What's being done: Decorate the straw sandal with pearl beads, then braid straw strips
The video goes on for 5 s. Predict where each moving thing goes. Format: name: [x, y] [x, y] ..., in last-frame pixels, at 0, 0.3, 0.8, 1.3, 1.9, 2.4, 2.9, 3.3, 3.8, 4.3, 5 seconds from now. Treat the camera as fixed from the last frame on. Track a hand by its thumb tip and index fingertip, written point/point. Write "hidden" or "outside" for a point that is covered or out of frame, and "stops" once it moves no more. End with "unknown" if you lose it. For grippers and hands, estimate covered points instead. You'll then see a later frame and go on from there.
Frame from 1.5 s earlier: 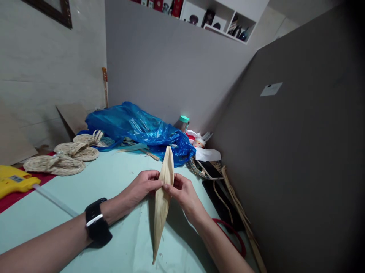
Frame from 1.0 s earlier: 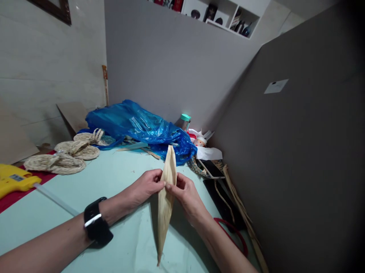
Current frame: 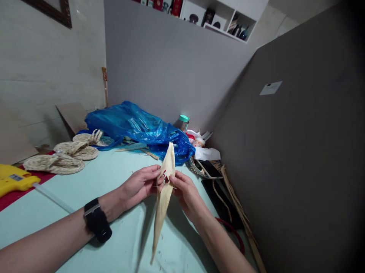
pale dried straw husk strips: [164, 194] [174, 187] [176, 186] [163, 203] [158, 205] [158, 206] [158, 205] [157, 208] [167, 205] [159, 189] [116, 168]
left hand: [166, 171]/[163, 175] [158, 164]/[148, 168] [164, 172]/[167, 170] [165, 174]/[163, 178] [167, 182]/[165, 179] [166, 184]/[166, 182] [164, 184]/[165, 181] [166, 188]/[167, 185] [162, 185]/[162, 180] [169, 170]/[164, 176] [122, 128]/[119, 134]
right hand: [168, 175]/[167, 179] [179, 169]/[184, 179] [172, 172]/[175, 182] [162, 180]/[164, 184] [163, 182]/[163, 184] [161, 183]/[164, 184] [161, 183]/[164, 183] [160, 187]/[164, 187] [165, 180]/[167, 183] [160, 188]/[161, 183] [172, 191]/[166, 193]

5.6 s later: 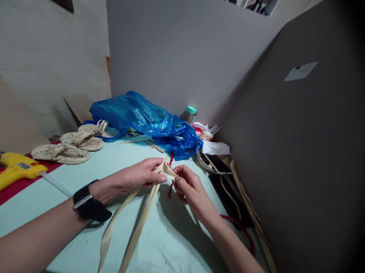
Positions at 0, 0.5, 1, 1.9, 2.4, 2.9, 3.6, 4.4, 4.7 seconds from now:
pale dried straw husk strips: [151, 199] [151, 200] [170, 199] [142, 194] [145, 194] [156, 191] [155, 188] [152, 192] [150, 192]
red string: [171, 182] [171, 182] [171, 182] [169, 173] [178, 170] [182, 166] [172, 158] stops
left hand: [169, 179]/[173, 175] [171, 175]/[170, 178] [171, 170]/[173, 173] [154, 155]/[157, 158] [164, 161]/[162, 164] [182, 163]/[181, 159] [174, 160]/[173, 159] [174, 161]/[173, 156] [177, 162]/[176, 159]
right hand: [172, 176]/[174, 179] [174, 172]/[172, 177] [170, 179]/[170, 173] [172, 169]/[177, 170] [181, 168]/[180, 172] [181, 167]/[178, 171] [177, 159]/[174, 162] [172, 165]/[171, 166] [174, 154]/[174, 155]

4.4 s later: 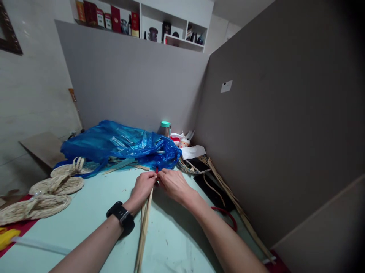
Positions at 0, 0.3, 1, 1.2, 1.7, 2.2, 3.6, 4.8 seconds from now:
pale dried straw husk strips: [147, 212] [145, 213] [148, 215] [147, 214] [145, 212] [154, 208] [154, 209] [157, 212]
left hand: [161, 175]/[159, 171] [163, 175]/[162, 172] [156, 172]/[154, 169] [156, 173]/[154, 170] [155, 170]/[154, 169] [156, 170]/[157, 169] [157, 175]/[158, 174] [160, 181]/[159, 179]
right hand: [159, 180]/[159, 181] [159, 169]/[160, 169] [155, 179]/[155, 184] [155, 183]/[154, 186] [165, 171]/[163, 178] [169, 167]/[167, 172] [152, 187]/[151, 187] [155, 180]/[158, 189]

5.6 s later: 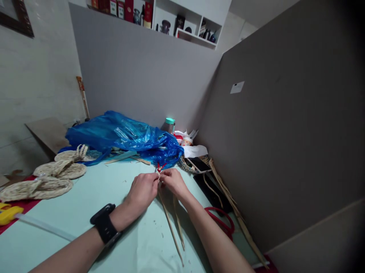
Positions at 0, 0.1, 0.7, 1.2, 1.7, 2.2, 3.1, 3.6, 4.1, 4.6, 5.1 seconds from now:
pale dried straw husk strips: [165, 206] [166, 210] [152, 202] [175, 205] [156, 180] [157, 205] [159, 216] [154, 197] [157, 207] [147, 211] [139, 205]
left hand: [157, 181]/[162, 186] [158, 185]/[163, 190] [164, 178]/[165, 178] [164, 176]/[163, 175] [162, 175]/[161, 174] [162, 178]/[163, 176] [161, 190]/[165, 191] [163, 175]/[165, 177] [162, 175]/[163, 175] [162, 178]/[161, 176] [160, 175]/[160, 174]
right hand: [161, 178]/[157, 183] [160, 177]/[157, 182] [158, 177]/[157, 184] [165, 181]/[163, 186] [157, 189]/[153, 186] [159, 177]/[157, 183] [159, 176]/[157, 183] [157, 175]/[160, 181] [160, 181]/[161, 188] [163, 183]/[161, 188] [156, 185]/[159, 193]

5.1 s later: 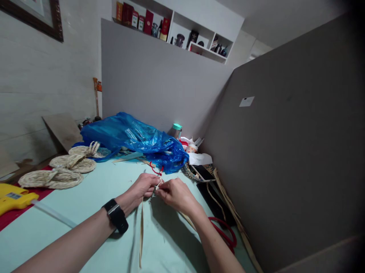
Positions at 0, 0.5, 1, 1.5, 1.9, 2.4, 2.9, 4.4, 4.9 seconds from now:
pale dried straw husk strips: [143, 206] [141, 210] [143, 206] [160, 181] [166, 200] [166, 206] [158, 180] [153, 200] [150, 211]
left hand: [165, 179]/[165, 178] [164, 181]/[163, 180] [157, 181]/[157, 188] [164, 198]/[170, 195] [164, 175]/[162, 183] [164, 182]/[163, 183] [163, 182]/[162, 181] [161, 179]/[158, 185] [166, 186]/[165, 184]
right hand: [161, 188]/[163, 196] [160, 181]/[157, 191] [163, 183]/[161, 188] [158, 178]/[159, 186] [157, 176]/[158, 181] [167, 186]/[163, 191] [159, 197]/[153, 196] [161, 181]/[159, 190] [164, 191]/[163, 200]

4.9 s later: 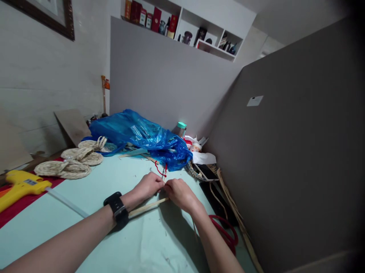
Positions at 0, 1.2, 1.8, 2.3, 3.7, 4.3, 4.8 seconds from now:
pale dried straw husk strips: [153, 205] [151, 203] [167, 188] [160, 199] [156, 203] [165, 185] [163, 206]
left hand: [169, 182]/[168, 180] [164, 183]/[161, 185] [166, 184]/[164, 190] [168, 182]/[163, 187] [165, 190]/[163, 190] [166, 200]/[168, 205] [166, 188]/[166, 190]
right hand: [167, 187]/[166, 195] [161, 180]/[166, 189] [165, 180]/[164, 183] [164, 185]/[165, 191] [165, 184]/[166, 196] [164, 185]/[159, 188] [162, 189]/[161, 198]

